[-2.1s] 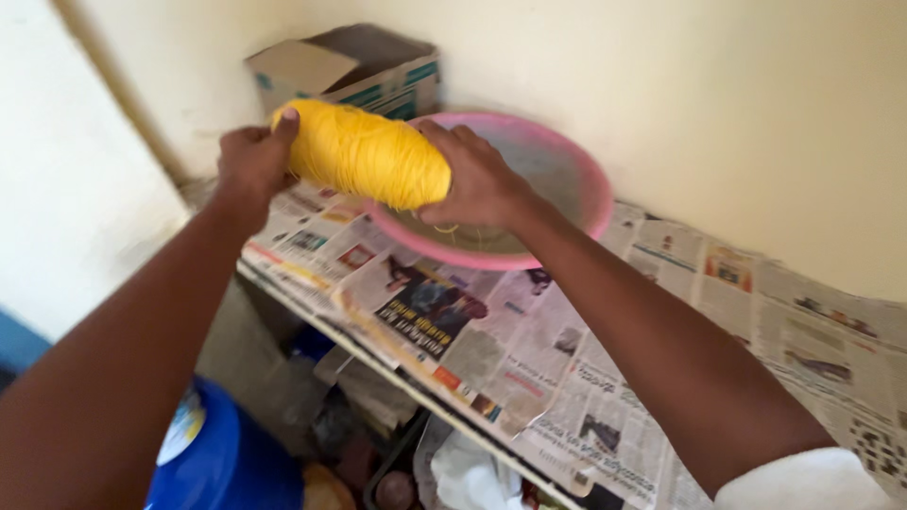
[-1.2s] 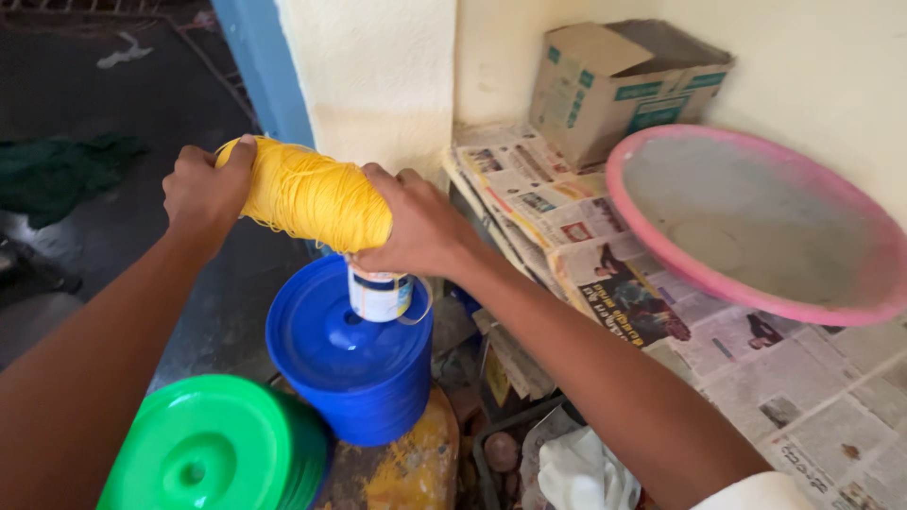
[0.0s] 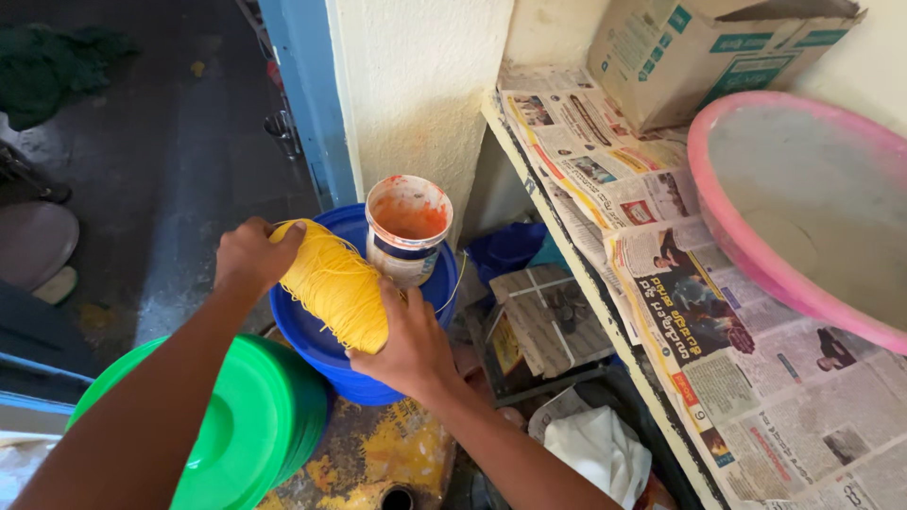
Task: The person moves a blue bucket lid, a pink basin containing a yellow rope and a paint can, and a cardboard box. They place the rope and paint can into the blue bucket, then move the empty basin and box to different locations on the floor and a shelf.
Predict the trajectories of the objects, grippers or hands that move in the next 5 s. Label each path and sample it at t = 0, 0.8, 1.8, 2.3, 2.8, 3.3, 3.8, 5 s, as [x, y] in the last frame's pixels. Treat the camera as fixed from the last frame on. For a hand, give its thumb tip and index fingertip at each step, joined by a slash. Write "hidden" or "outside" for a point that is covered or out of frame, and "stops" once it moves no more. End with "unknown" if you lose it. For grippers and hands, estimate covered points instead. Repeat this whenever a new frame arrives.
yellow rope spool: [332, 285] [348, 298] stops
pink plastic basin: [815, 215] [815, 215] [815, 215] [827, 217] [807, 223] [812, 208] [754, 114] [453, 17]
left hand: [299, 227]/[270, 235] [332, 156]/[286, 155] [756, 136]/[683, 130] [699, 180]/[660, 152] [684, 189]/[655, 160] [685, 182]/[662, 161] [606, 97]/[573, 85] [247, 42]/[237, 43]
right hand: [354, 355]/[385, 276] [392, 319]/[434, 244] outside outside outside outside outside [670, 106]/[685, 81]

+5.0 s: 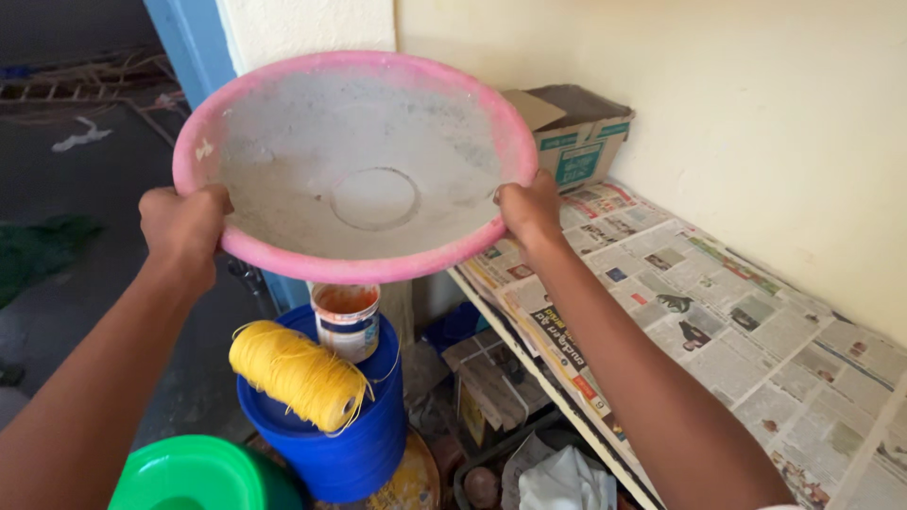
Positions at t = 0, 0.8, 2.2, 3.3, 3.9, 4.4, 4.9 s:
pink plastic basin: [356, 166] [271, 221] [324, 264] [319, 272] stops
left hand: [219, 201]/[210, 202] [103, 287]/[107, 297] [199, 298]/[194, 312] [203, 281]/[135, 308] [114, 298]/[128, 338] [139, 329]/[122, 355] [327, 252]/[263, 206]
right hand: [500, 197]/[510, 181] [416, 228]/[425, 206] [449, 262]/[449, 255] [446, 239]/[466, 247] [489, 243]/[495, 256] [505, 263]/[512, 265] [541, 257]/[570, 223]

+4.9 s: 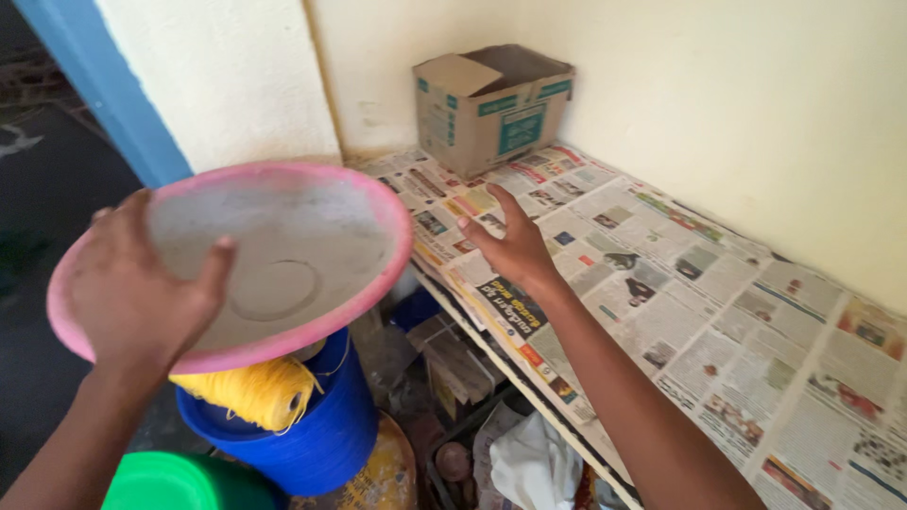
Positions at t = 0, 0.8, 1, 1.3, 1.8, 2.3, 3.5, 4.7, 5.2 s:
open cardboard box: [492, 108] [492, 108] [492, 108] [492, 108] [492, 108] [492, 108] [490, 102] [600, 84] [692, 158]
left hand: [224, 242]/[142, 199] [560, 252]/[536, 180] [588, 260]/[566, 189] [573, 239]/[550, 174] [498, 177]/[478, 124] [472, 131]/[472, 88] [497, 149]/[487, 139] [536, 131]/[550, 103] [567, 122]/[574, 89]
right hand: [464, 225]/[495, 189] [616, 268]/[661, 209] [627, 270]/[673, 214] [595, 248]/[637, 193] [517, 192]/[544, 139] [486, 143]/[516, 96] [508, 150]/[513, 138] [687, 136]/[717, 87] [805, 167]/[840, 136]

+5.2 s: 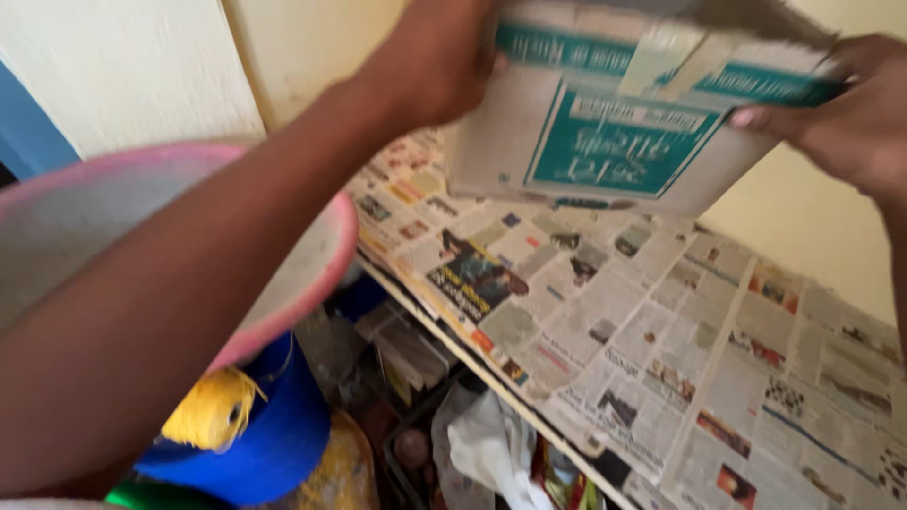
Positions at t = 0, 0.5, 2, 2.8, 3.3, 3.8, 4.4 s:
open cardboard box: [631, 106] [665, 160] [593, 325] [482, 451] outside outside outside
left hand: [499, 61]/[507, 22] [586, 72]/[554, 40] [407, 372]/[385, 281] [326, 499]/[287, 418] outside outside outside
right hand: [738, 117]/[772, 85] [729, 214]/[745, 189] [862, 348]/[855, 335] [679, 460]/[667, 360] outside/[463, 419] outside/[352, 479] outside/[329, 483]

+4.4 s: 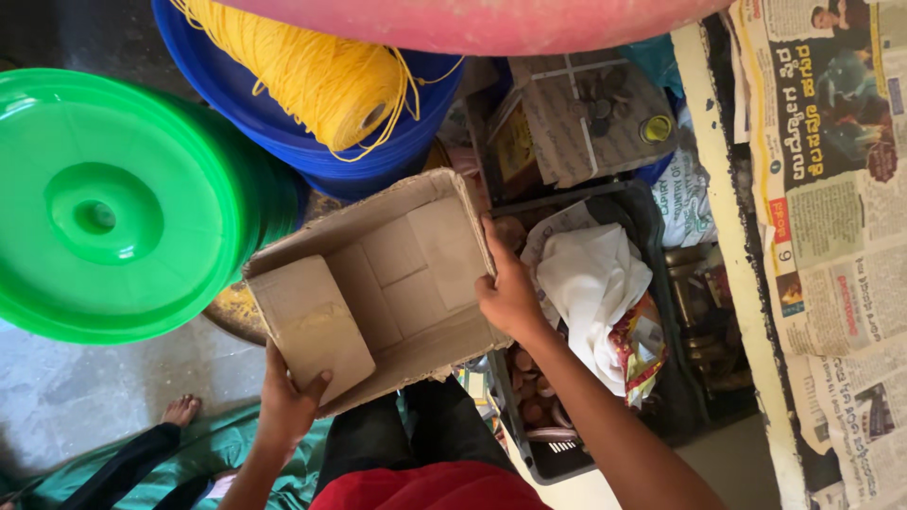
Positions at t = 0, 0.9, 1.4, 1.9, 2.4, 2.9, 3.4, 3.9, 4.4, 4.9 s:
open cardboard box: [377, 292] [363, 283] [356, 299] [347, 299] [400, 366] stops
left hand: [327, 373]/[286, 326] [332, 364]/[280, 333] [324, 366]/[272, 336] [318, 342]/[263, 324] [290, 330]/[220, 311] [337, 283]/[260, 248] [371, 262]/[292, 212] [317, 257]/[214, 201] [203, 184]/[67, 112] outside
right hand: [486, 278]/[486, 217] [464, 263]/[453, 210] [462, 265]/[456, 207] [443, 254]/[464, 196] [400, 245]/[419, 178] [423, 230]/[445, 154] [447, 232]/[467, 154] [380, 248]/[389, 160] [488, 169]/[508, 102] [743, 50]/outside

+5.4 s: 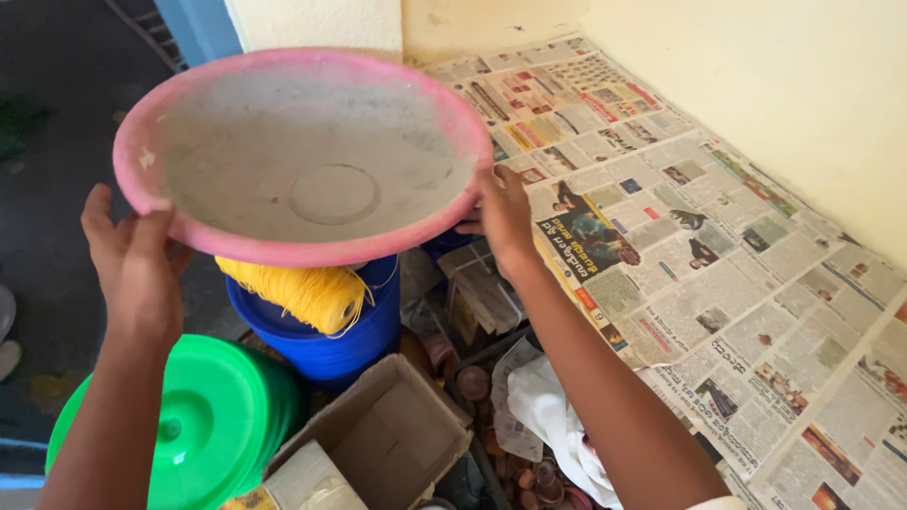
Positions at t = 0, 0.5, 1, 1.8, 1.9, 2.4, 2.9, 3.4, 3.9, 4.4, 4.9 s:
pink plastic basin: [303, 156] [321, 146] [446, 92] [624, 14] [626, 12] [617, 16] [603, 38] [598, 45] [610, 34] stops
left hand: [157, 214]/[107, 192] [204, 206]/[131, 173] [323, 149]/[259, 101] [521, 57]/[498, 24] [525, 56]/[504, 26] [532, 51]/[516, 23] [531, 63]/[506, 35] [528, 63]/[494, 44] [461, 29]/[420, 2] [326, 117]/[296, 99] [306, 244]/[291, 204]
right hand: [482, 171]/[478, 167] [461, 184]/[470, 168] [567, 161]/[589, 139] [709, 95]/[752, 80] [706, 91]/[748, 76] [681, 86]/[721, 71] [663, 96]/[695, 88] [661, 100]/[694, 98] [615, 30]/outside [416, 98]/[417, 86] [380, 225]/[380, 206]

